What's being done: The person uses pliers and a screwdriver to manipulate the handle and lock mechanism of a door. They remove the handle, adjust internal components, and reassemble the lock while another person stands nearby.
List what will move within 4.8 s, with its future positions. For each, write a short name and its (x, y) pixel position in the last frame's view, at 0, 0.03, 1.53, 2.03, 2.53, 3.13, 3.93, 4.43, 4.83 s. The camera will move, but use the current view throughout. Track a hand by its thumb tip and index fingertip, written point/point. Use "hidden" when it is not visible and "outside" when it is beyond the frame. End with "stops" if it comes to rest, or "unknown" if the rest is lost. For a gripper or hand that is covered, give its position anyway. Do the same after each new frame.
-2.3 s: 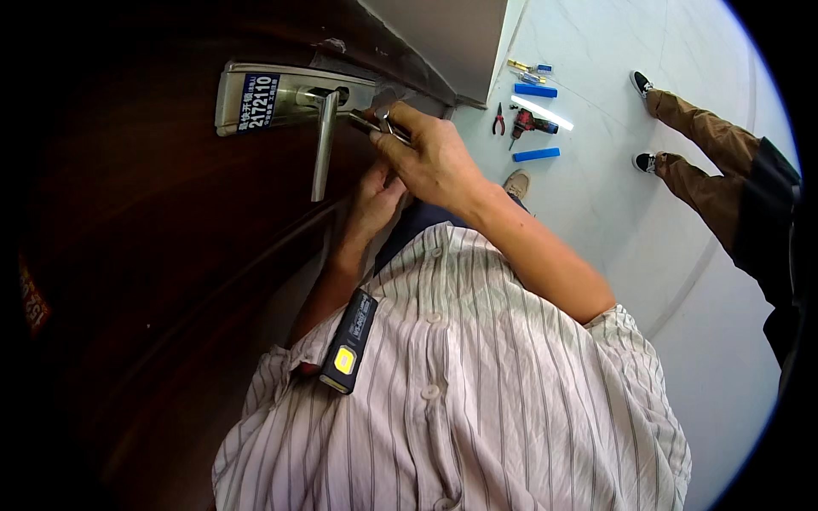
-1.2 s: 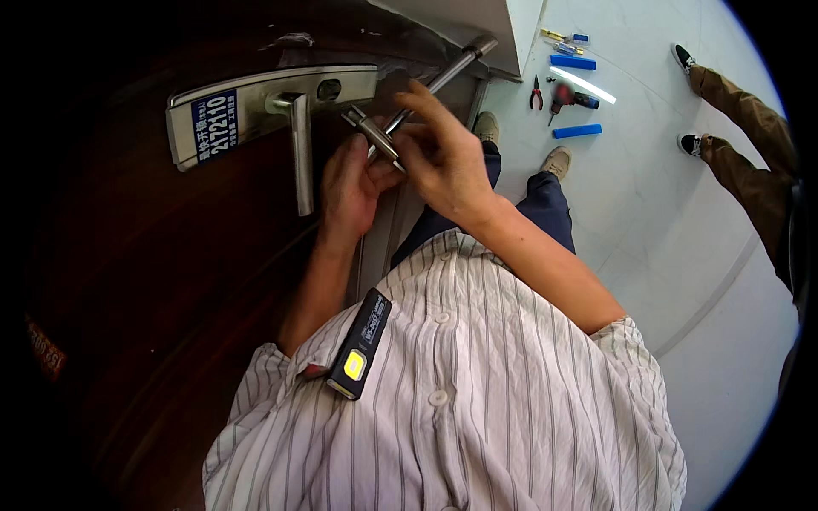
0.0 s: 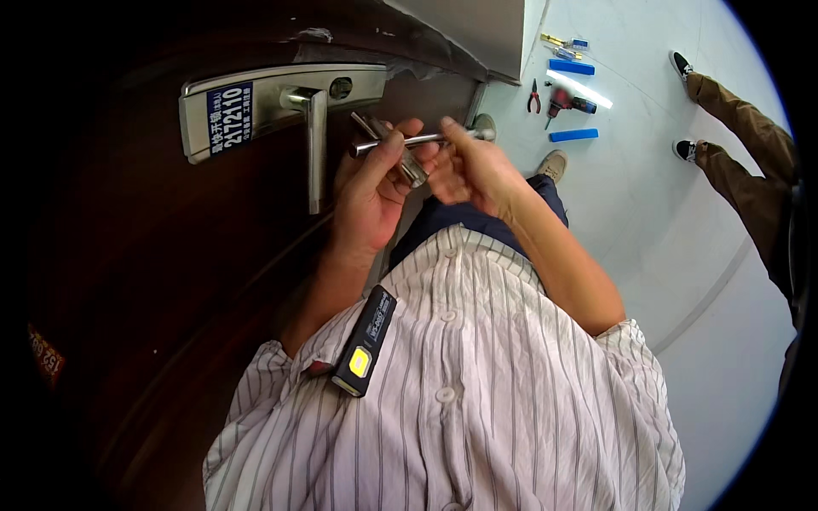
steel T-shaped lock wrench: (414, 141) (408, 141) (384, 141) (374, 144) (394, 108) (424, 116) (423, 78) (430, 46) (417, 94)
left hand: (383, 142)/(398, 124) (385, 140)/(397, 123) (379, 201)/(390, 202) (384, 201)/(384, 203) (436, 111)/(441, 124) (447, 118)/(456, 134) (462, 68)/(464, 57) (476, 64)/(472, 59) (443, 135)/(445, 149)
right hand: (447, 124)/(443, 152) (445, 132)/(449, 157) (388, 103)/(388, 100) (371, 107)/(390, 92) (379, 124)/(395, 108) (389, 114)/(415, 102) (394, 85)/(428, 69) (391, 86)/(429, 63) (402, 66)/(423, 56)

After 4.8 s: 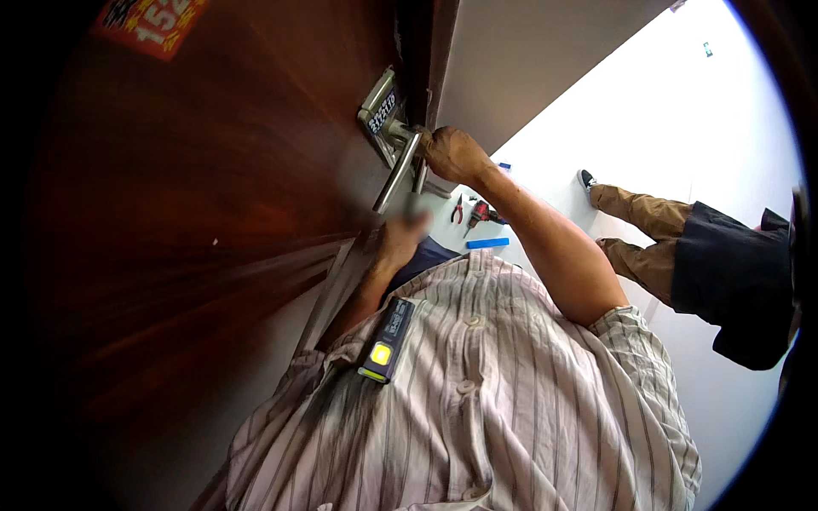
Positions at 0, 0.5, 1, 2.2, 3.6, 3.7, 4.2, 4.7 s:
steel T-shaped lock wrench: (421, 172) (393, 223) (403, 168) (373, 215) (402, 245) (411, 259) (459, 280) (475, 276)
left hand: (425, 210)/(418, 225) (388, 256)/(408, 258) (443, 130)/(441, 140) (374, 263)/(377, 253) (405, 269)/(397, 275) (406, 283)/(394, 292) (455, 309)/(448, 311) (456, 296)/(452, 290)
right hand: (420, 148)/(431, 146) (410, 157)/(412, 182) (401, 174)/(404, 194) (409, 157)/(402, 178) (428, 227)/(431, 213) (437, 237)/(439, 227) (462, 281)/(455, 294) (465, 279)/(462, 284)

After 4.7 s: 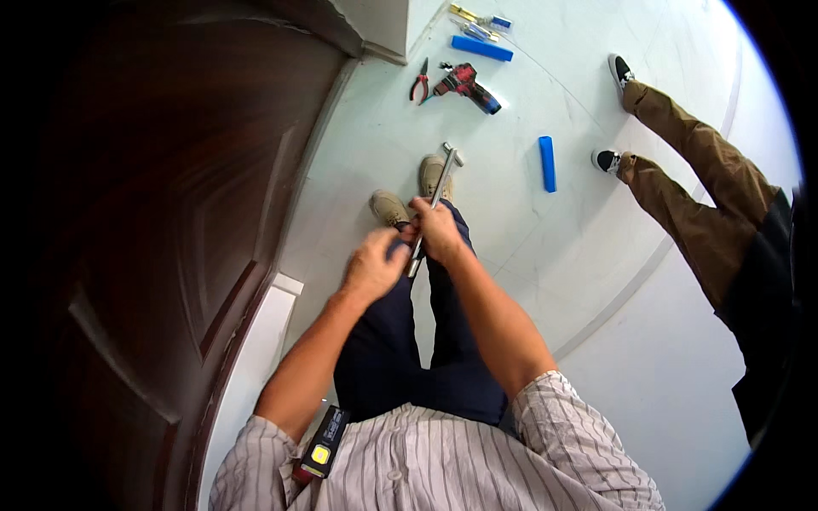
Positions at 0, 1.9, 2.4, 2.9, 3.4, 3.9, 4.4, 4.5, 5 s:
steel T-shaped lock wrench: (437, 194) (430, 129) stops
red and black needle-nose pliers: (421, 82) (421, 82) (421, 82) (450, 72) (373, 60) hidden hidden hidden hidden
long blue plastic case: (547, 164) (545, 162) (442, 117) stops
right hand: (418, 199)/(412, 207) (536, 158)/(544, 155) (433, 81)/(440, 77) (452, 68)/(450, 78) (380, 75)/(385, 55) unknown

